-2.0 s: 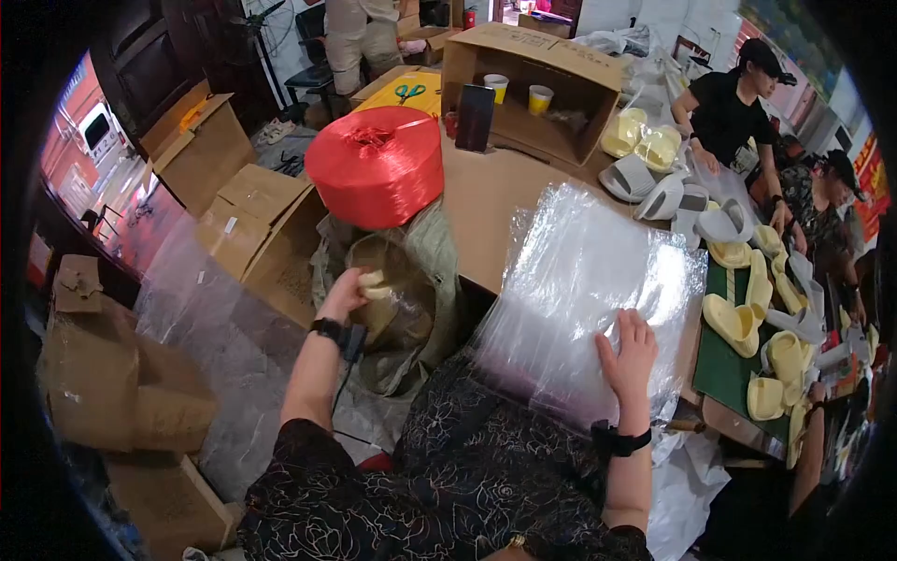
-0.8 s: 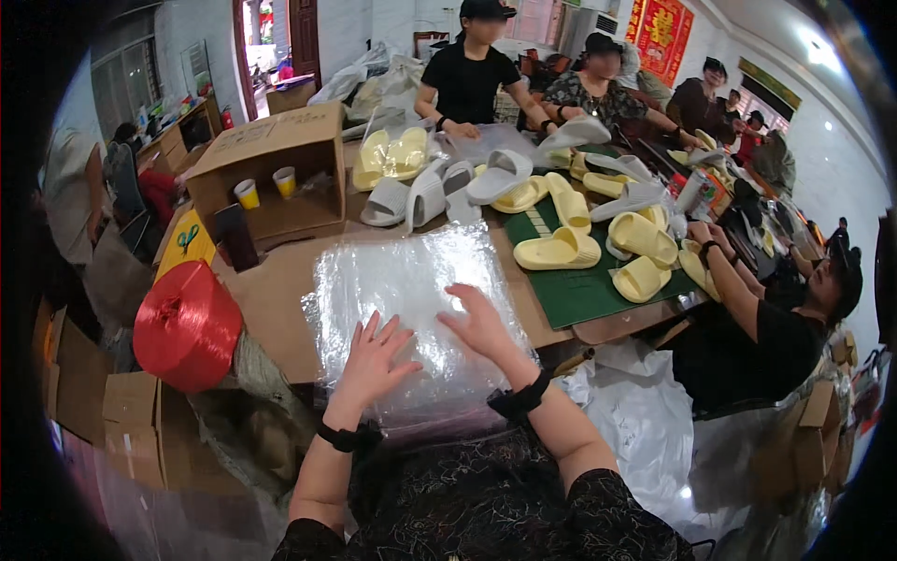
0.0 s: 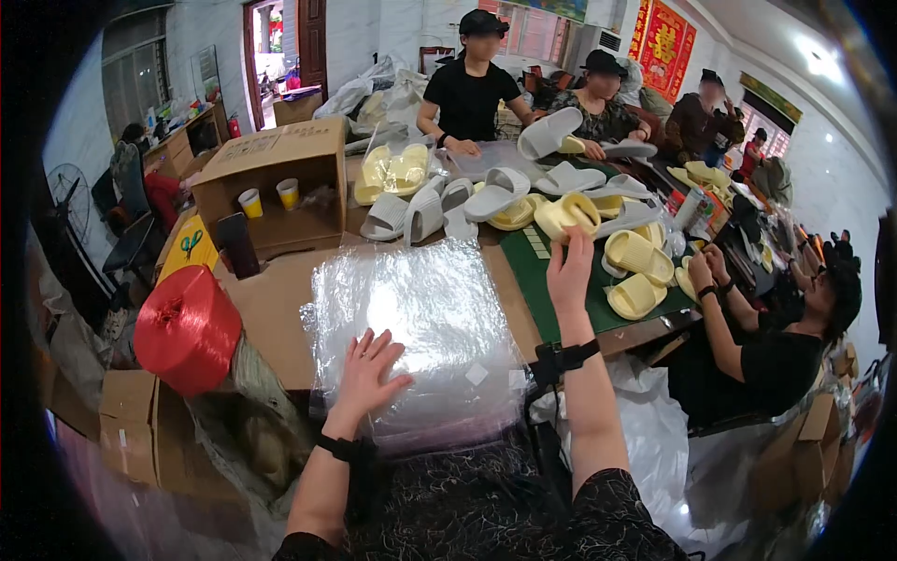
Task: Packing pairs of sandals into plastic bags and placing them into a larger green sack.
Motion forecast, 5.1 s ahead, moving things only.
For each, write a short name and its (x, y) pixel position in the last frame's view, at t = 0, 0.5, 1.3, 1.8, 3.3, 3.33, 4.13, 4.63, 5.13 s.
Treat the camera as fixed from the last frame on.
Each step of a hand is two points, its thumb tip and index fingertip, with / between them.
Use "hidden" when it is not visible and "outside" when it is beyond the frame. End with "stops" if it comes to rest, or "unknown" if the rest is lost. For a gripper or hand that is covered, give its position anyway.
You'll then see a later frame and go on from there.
pair of yellow sandals: (569, 216) (470, 188) (401, 227) (411, 241) (430, 306) (439, 300) (531, 342) (510, 369) (461, 407)
clear plastic bag: (412, 337) (412, 337) (412, 337) (412, 337) (412, 337) (412, 337) (397, 332) (378, 331) (375, 336)
right hand: (557, 244)/(567, 229) (556, 247)/(562, 218) (535, 276)/(525, 244) (530, 285)/(524, 250) (422, 301)/(442, 303) (433, 297)/(451, 299) (548, 342)/(552, 343) (527, 370)/(527, 354) (481, 404)/(492, 396)

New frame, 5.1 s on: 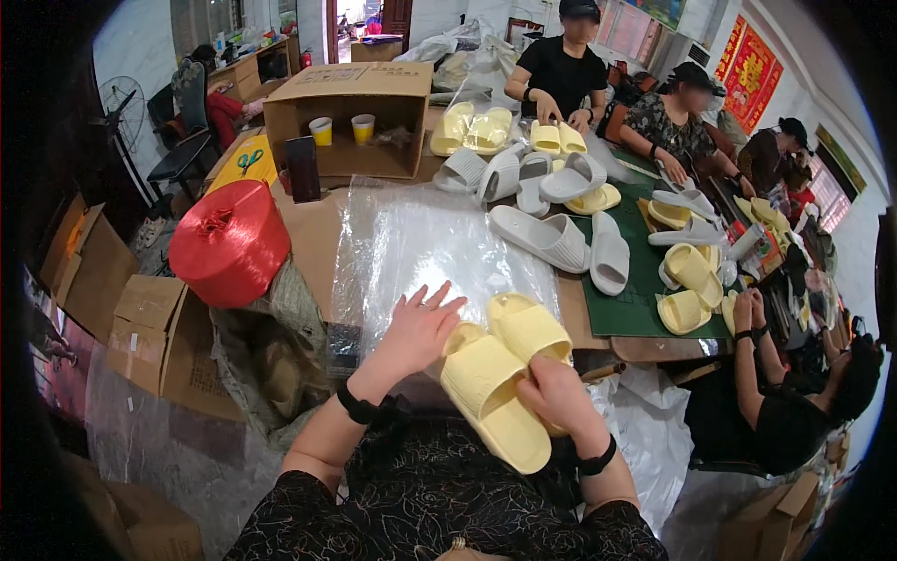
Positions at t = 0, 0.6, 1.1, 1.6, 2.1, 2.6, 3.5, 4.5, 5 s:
pair of yellow sandals: (507, 376) (459, 283) (453, 282) (460, 283) (458, 271) (429, 282) (286, 368) (285, 360) (285, 360)
clear plastic bag: (432, 285) (451, 292) (442, 292) (450, 294) (454, 292) (430, 298) (290, 373) stops
left hand: (452, 317)/(459, 300) (471, 352)/(493, 333) (392, 317)/(376, 297) (425, 315)/(405, 307) (407, 313)/(413, 290) (395, 351)/(401, 321) (257, 327)/(254, 318) (428, 336)/(432, 307) (439, 341)/(442, 308)
right hand: (523, 377)/(534, 372) (458, 300)/(468, 291) (463, 375)/(463, 343) (510, 305)/(525, 298) (501, 319)/(508, 303) (470, 353)/(477, 315) (467, 353)/(474, 321) (466, 347)/(475, 317) (602, 251)/(620, 225)

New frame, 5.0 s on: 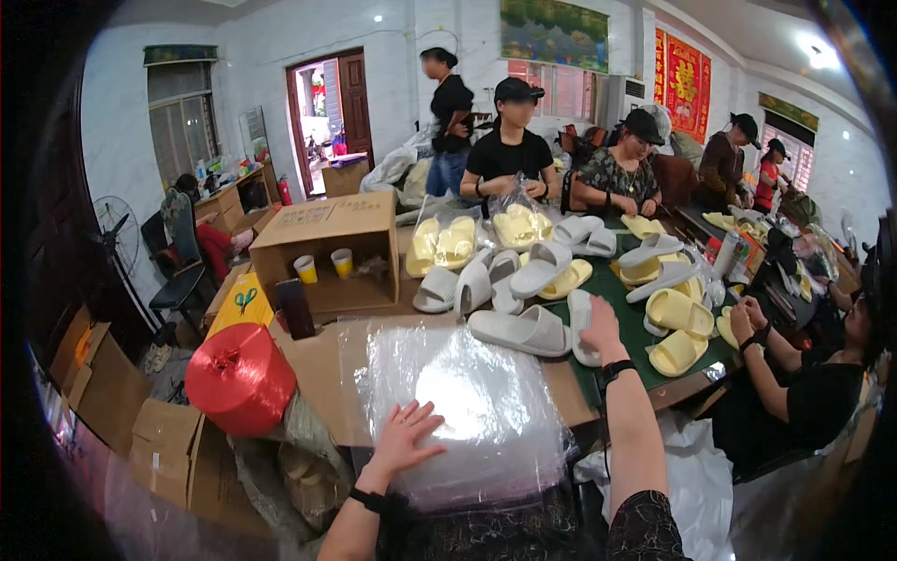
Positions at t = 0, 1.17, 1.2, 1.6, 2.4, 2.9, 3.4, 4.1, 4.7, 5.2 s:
pair of gray sandals: (549, 330) (521, 333) (513, 337) (482, 378) (459, 373) (448, 377) (445, 377) (467, 394) (563, 392) (565, 414)
left hand: (443, 448)/(440, 419) (437, 450)/(430, 420) (438, 450)/(431, 419) (439, 451)/(434, 420) (445, 448)/(440, 416) (447, 448)/(442, 415) (449, 447)/(444, 414) (447, 451)/(439, 414) (463, 414)/(455, 380) (466, 443)/(455, 407)
right hand: (580, 326)/(589, 297) (522, 326)/(522, 319) (515, 329)/(515, 322) (467, 392)/(484, 372) (447, 373)/(469, 370) (451, 366)/(464, 357) (454, 378)/(471, 366) (470, 390)/(488, 393) (572, 400)/(568, 404) (582, 419)/(575, 420)

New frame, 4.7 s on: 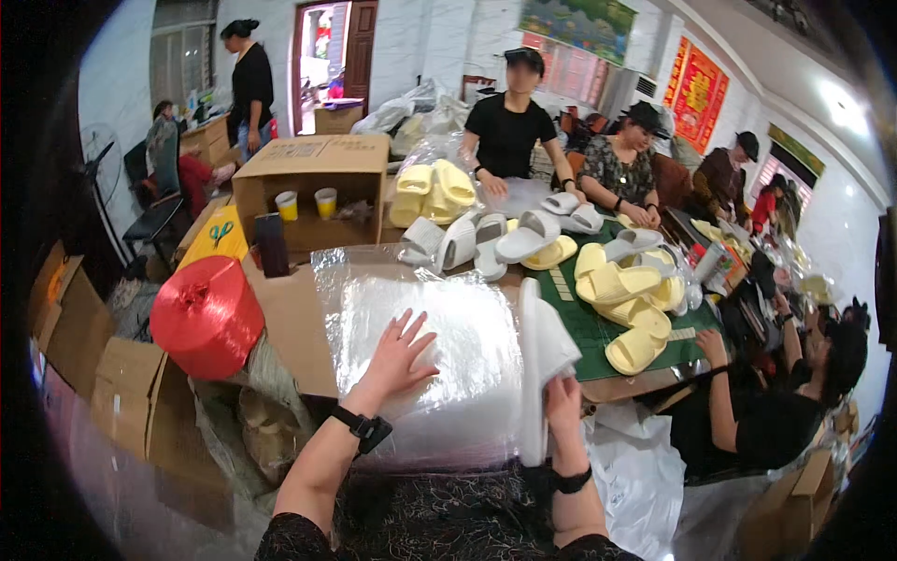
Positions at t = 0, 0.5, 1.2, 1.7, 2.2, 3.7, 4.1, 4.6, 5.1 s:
pair of gray sandals: (545, 365) (546, 386) (463, 426) (482, 420) (431, 336) (427, 343) (427, 343) (427, 343) (432, 350)
left hand: (437, 374)/(433, 337) (437, 404)/(430, 365) (420, 364)/(421, 360) (456, 383)/(460, 374) (473, 410)/(483, 401) (355, 418)/(366, 402) (356, 423)/(372, 404) (365, 401)/(368, 397) (373, 381)/(370, 396)
right hand: (550, 374)/(545, 378) (557, 396)/(549, 395) (491, 438)/(487, 421) (478, 427)/(496, 429) (437, 359)/(451, 365) (506, 420)/(491, 412) (509, 402)/(509, 400) (517, 372)/(513, 381) (505, 368)/(516, 381)

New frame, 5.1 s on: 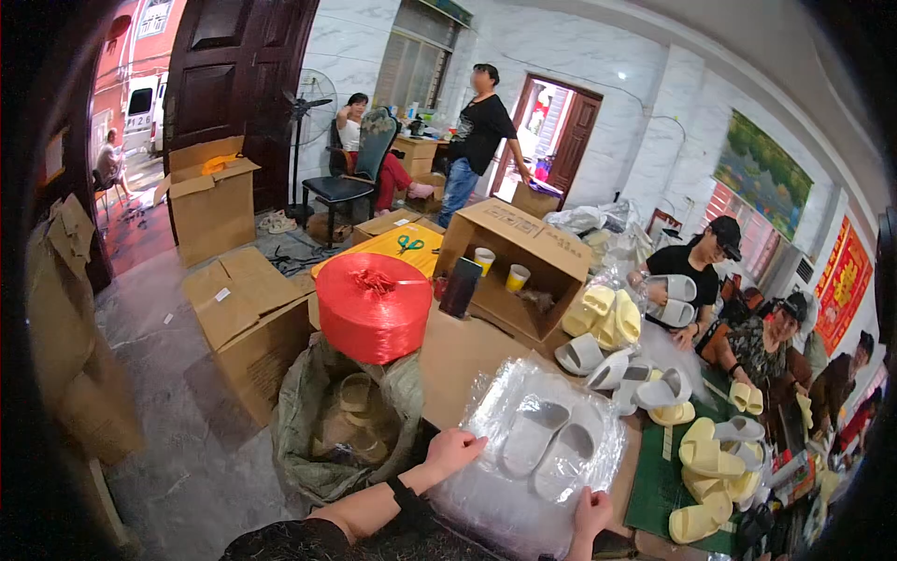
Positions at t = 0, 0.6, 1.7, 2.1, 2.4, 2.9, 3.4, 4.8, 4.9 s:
pair of gray sandals: (549, 445) (551, 433) (551, 433) (551, 433) (551, 433) (548, 435) (555, 428) (559, 414) (554, 417)
clear plastic bag: (541, 446) (544, 447) (518, 431) (518, 431) (518, 431) (541, 443) (554, 431) stops
left hand: (484, 442)/(471, 452) (518, 473)/(533, 452) (532, 470)/(539, 450) (526, 470)/(536, 449) (517, 472)/(528, 449) (499, 450)/(483, 420) (517, 443)/(512, 432) (515, 478)/(523, 462) (503, 477)/(512, 460)
right hand: (588, 489)/(588, 503) (583, 491)/(585, 504) (557, 472)/(584, 455) (557, 475)/(587, 468) (549, 480)/(579, 469) (549, 482)/(579, 471) (551, 481)/(579, 473) (539, 496)/(567, 472) (535, 500)/(561, 475)

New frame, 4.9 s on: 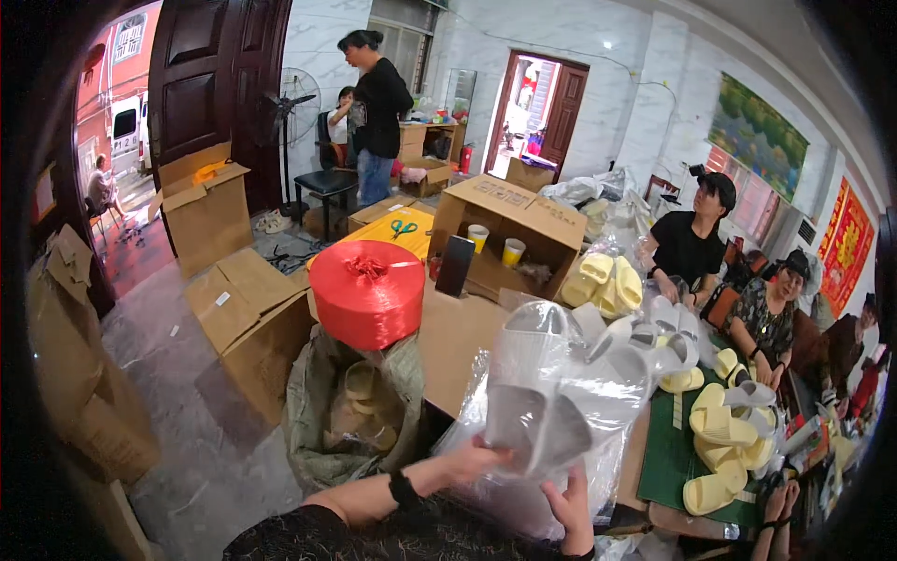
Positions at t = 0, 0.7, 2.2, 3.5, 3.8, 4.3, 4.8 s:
pair of gray sandals: (558, 393) (302, 395) (371, 390) (353, 400) (353, 400) (353, 400) hidden
clear plastic bag: (552, 407) (299, 403) (371, 393) (352, 403) (352, 403) (352, 403) hidden
left hand: (512, 457)/(520, 439) (278, 397)/(279, 394) (400, 394)/(392, 399) (347, 473)/(349, 461) (343, 412)/(348, 406) (361, 490)/(357, 481) (383, 399)/(379, 382)

